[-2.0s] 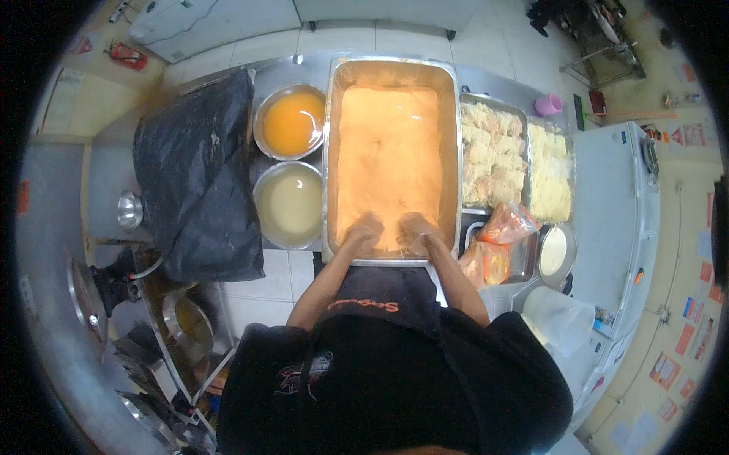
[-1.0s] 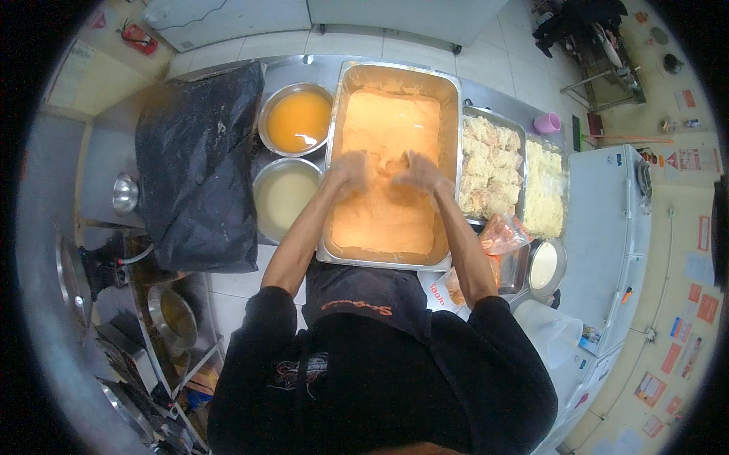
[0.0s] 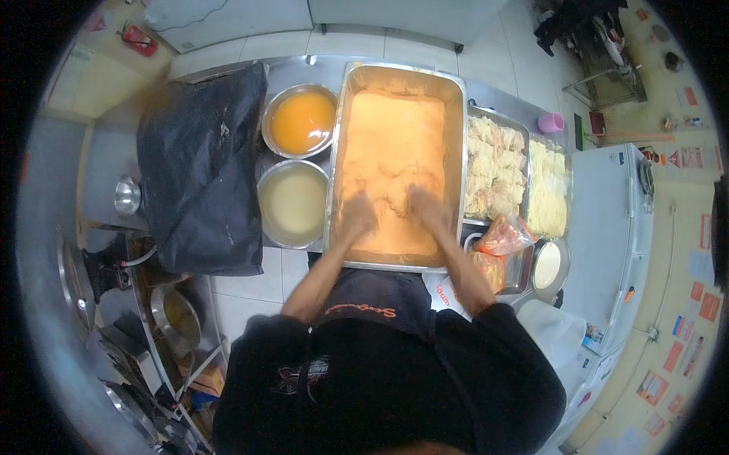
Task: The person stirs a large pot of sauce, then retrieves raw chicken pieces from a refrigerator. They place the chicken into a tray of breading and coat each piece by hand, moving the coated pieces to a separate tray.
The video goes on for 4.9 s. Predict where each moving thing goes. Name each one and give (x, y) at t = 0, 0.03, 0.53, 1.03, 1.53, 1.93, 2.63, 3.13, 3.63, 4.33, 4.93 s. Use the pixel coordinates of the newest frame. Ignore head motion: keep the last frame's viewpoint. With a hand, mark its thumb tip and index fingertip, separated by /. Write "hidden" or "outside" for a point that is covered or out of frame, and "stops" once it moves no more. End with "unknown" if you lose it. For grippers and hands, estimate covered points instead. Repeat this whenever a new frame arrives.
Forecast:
breaded chicken piece: (399, 196) (397, 198) (396, 167) (397, 205) (406, 160) (405, 170) (403, 184) stops
left hand: (367, 205)/(363, 192) (369, 208)/(364, 195) (375, 234)/(372, 233) (378, 201)/(372, 200) (375, 189)/(367, 174) (370, 164)/(367, 155) (377, 233)/(367, 233) (381, 223)/(379, 221) (372, 218)/(370, 214) (362, 239)/(361, 235) (359, 229)/(358, 223)
right hand: (409, 188)/(413, 181) (407, 195)/(411, 189) (410, 215)/(411, 212) (408, 185)/(409, 184) (405, 165)/(405, 149) (376, 181)/(375, 157) (411, 220)/(412, 218) (410, 225)/(412, 220) (397, 216)/(400, 199) (365, 213)/(371, 193) (388, 233)/(396, 218)

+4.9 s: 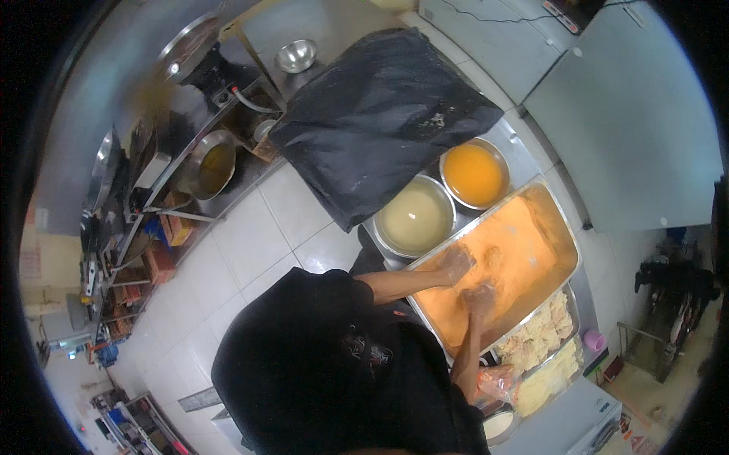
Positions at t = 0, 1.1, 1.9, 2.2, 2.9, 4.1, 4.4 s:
breaded chicken piece: (493, 260) hidden hidden (505, 249) (515, 236) hidden hidden
left hand: (460, 263)/(463, 259) (472, 271)/(470, 273) (484, 260)/(487, 252) (502, 242)/(507, 227) (503, 236)/(506, 232) (472, 264)/(468, 261) (500, 239)/(502, 231)
right hand: (471, 284)/(484, 280) (482, 298)/(482, 296) (497, 277)/(505, 270) (516, 256)/(530, 251) (531, 236)/(539, 235) (487, 276)/(490, 281) (516, 252)/(525, 247)

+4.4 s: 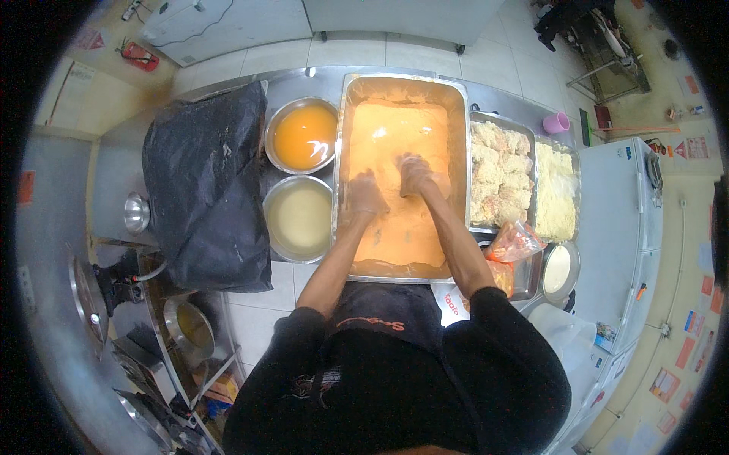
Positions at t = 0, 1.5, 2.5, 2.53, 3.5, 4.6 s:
left hand: (373, 190)/(369, 181) (380, 233)/(374, 218) (383, 210)/(378, 207) (382, 204)/(375, 200) (374, 218)/(374, 212) (367, 215)/(368, 214)
right hand: (402, 179)/(405, 165) (401, 230)/(407, 213) (412, 208)/(417, 210) (414, 200)/(419, 203) (403, 216)/(408, 202) (407, 205)/(406, 199)

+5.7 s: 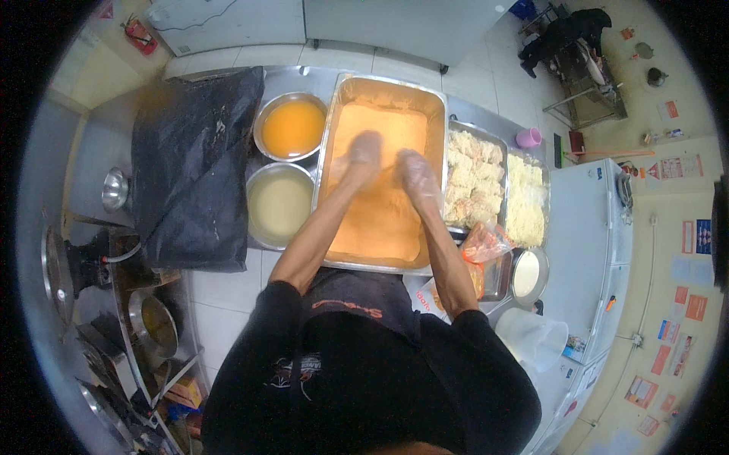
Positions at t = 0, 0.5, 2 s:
left hand: (374, 147)/(375, 146) (384, 143)/(386, 141) (367, 130)/(368, 125)
right hand: (399, 160)/(397, 158) (403, 154)/(403, 156) (444, 152)/(448, 142)

